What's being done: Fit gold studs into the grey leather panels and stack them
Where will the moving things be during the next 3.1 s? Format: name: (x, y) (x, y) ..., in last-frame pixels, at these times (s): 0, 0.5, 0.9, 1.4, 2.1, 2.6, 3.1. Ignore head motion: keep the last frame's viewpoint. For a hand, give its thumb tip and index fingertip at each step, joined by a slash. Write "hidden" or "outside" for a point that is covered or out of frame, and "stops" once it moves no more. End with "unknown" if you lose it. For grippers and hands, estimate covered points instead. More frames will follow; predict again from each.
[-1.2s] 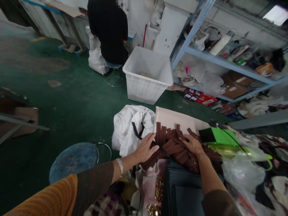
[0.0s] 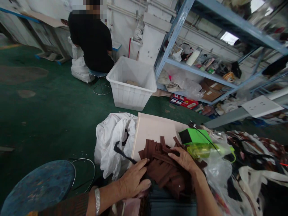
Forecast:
pile of brown fabric strips: (166, 168) (164, 165) (166, 169) (164, 164) (159, 170) (164, 167) (169, 171)
left hand: (148, 182)/(148, 172) (149, 164)/(149, 150) (155, 175)/(154, 158) (152, 172)/(153, 158) (136, 171)/(139, 162) (148, 159)/(146, 149) (161, 166)/(158, 154)
right hand: (170, 154)/(170, 151) (174, 148)/(174, 145) (175, 162)/(174, 166) (157, 138)/(159, 135) (163, 155)/(163, 158) (174, 142)/(178, 141) (162, 149)/(161, 151)

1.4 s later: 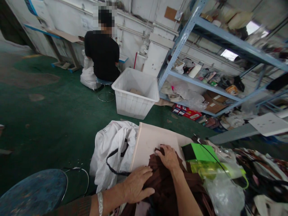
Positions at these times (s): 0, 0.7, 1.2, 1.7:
pile of brown fabric strips: (166, 183) (160, 191) (165, 186) (171, 193)
left hand: (152, 193)/(153, 174) (134, 190)/(138, 179) (148, 176)/(146, 164) (162, 186)/(159, 170)
right hand: (159, 151)/(161, 147) (165, 172)/(165, 176) (177, 156)/(182, 156) (164, 164)/(163, 166)

